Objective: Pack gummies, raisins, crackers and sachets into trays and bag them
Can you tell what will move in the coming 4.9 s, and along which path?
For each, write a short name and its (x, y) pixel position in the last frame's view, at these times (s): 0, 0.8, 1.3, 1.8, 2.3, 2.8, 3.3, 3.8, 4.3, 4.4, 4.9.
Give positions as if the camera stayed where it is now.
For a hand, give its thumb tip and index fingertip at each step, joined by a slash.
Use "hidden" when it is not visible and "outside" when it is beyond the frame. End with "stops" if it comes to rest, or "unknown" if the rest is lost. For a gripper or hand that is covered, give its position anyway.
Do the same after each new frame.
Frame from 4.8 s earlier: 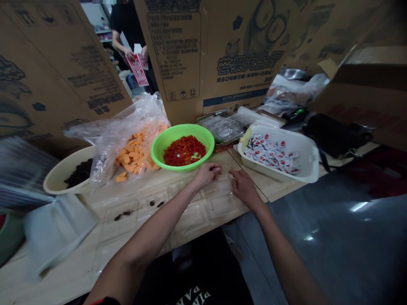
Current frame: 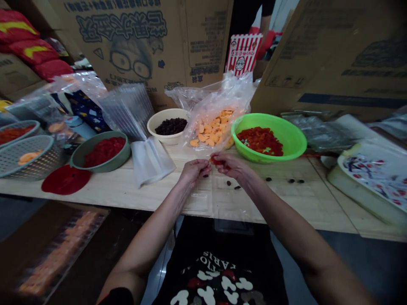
handful of red gummies: (217, 162) (234, 172) hidden hidden hidden hidden (227, 168) (228, 177) (238, 171) (240, 171) hidden
red gummy: hidden hidden (211, 185) (211, 185) (211, 185) (211, 185) (211, 185) (211, 185) (211, 185) (219, 180) hidden
left hand: (211, 161)/(211, 163) (227, 167)/(227, 167) (185, 167)/(183, 166) (181, 172)/(185, 172) (185, 167)/(189, 167) (192, 172)/(193, 172) (175, 168)/(179, 167) (188, 172)/(191, 172) (211, 177)/(212, 176) (214, 176)/(217, 175) (222, 176)/(224, 177)
right hand: (213, 161)/(212, 157) (229, 167)/(229, 164) (191, 166)/(190, 166) (196, 164)/(193, 166) (203, 174)/(201, 171) (209, 172)/(207, 170) (220, 161)/(218, 166) (230, 178)/(222, 176) (237, 171)/(233, 169) (236, 168)/(233, 170) (238, 167)/(236, 169)

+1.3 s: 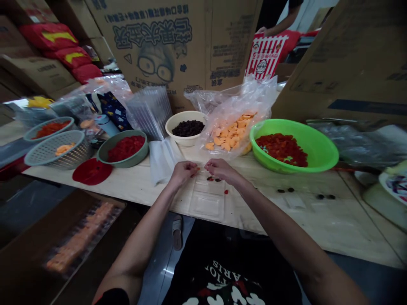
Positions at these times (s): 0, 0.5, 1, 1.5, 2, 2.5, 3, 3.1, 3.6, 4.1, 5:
handful of red gummies: hidden hidden hidden hidden (244, 174) (244, 183) (257, 179) (258, 179) hidden hidden hidden
red gummy: (226, 191) (226, 191) (226, 191) (226, 191) (226, 191) (226, 191) (226, 191) (234, 186) hidden hidden hidden
left hand: (200, 170)/(199, 168) (195, 174)/(199, 174) (200, 170)/(203, 169) (206, 175)/(208, 175) (190, 169)/(194, 168) (203, 175)/(205, 175) (226, 182)/(227, 181) (229, 181)/(232, 181) (238, 183)/(239, 184) (236, 181)/(239, 181) (232, 178)/(236, 177)
right hand: (206, 169)/(205, 169) (212, 167)/(208, 170) (218, 178)/(216, 175) (225, 177)/(222, 174) (237, 166)/(234, 172) (247, 185)/(238, 182) (255, 179)/(250, 176) (254, 175)/(250, 177) (256, 175)/(253, 177) (245, 173)/(240, 176) (251, 188)/(245, 185)

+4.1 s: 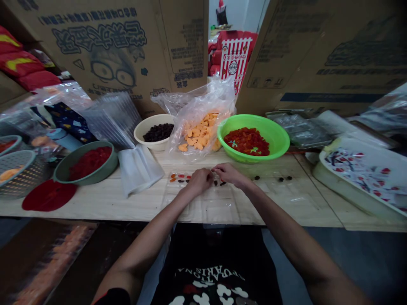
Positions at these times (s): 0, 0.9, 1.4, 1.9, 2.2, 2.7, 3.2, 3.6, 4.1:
left hand: (209, 178)/(212, 178) (204, 177)/(209, 175) (216, 196)/(220, 181) (248, 227)/(246, 220) (229, 179)/(233, 180) (235, 170)/(235, 169) (245, 174)/(249, 174) (234, 176)/(237, 177) (239, 174)/(241, 174)
right hand: (215, 170)/(212, 173) (223, 182)/(217, 181) (255, 172)/(248, 174) (243, 174)/(233, 172) (252, 174)/(241, 172) (250, 189)/(241, 181) (249, 200)/(237, 186) (255, 151)/(249, 147) (253, 148)/(249, 148)

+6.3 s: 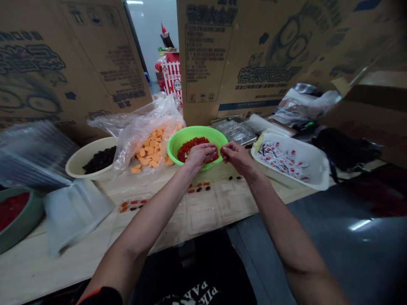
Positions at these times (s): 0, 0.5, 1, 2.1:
pinch of red gummies: (219, 155) (223, 167) (225, 176) (228, 174)
right hand: (222, 148)/(223, 149) (242, 174)/(236, 171) (233, 172)/(226, 170) (241, 173)/(232, 169)

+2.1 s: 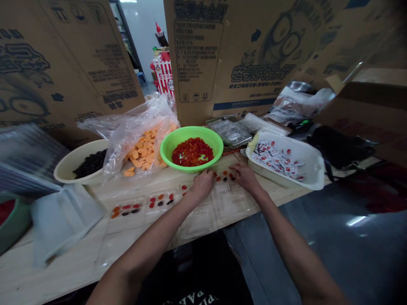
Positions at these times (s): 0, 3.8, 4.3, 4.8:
left hand: (208, 178)/(213, 176) (115, 195)/(124, 185) unknown
right hand: (237, 174)/(228, 169) (138, 153)/(138, 147) unknown

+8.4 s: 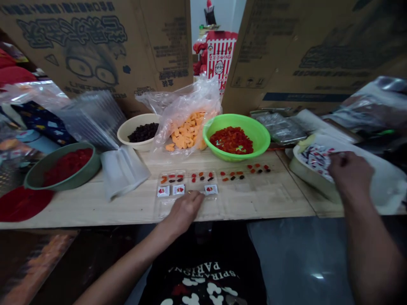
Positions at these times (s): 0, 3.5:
white and red sachet: (193, 192) (198, 186)
left hand: (196, 202)/(204, 200) (254, 201)/(255, 188)

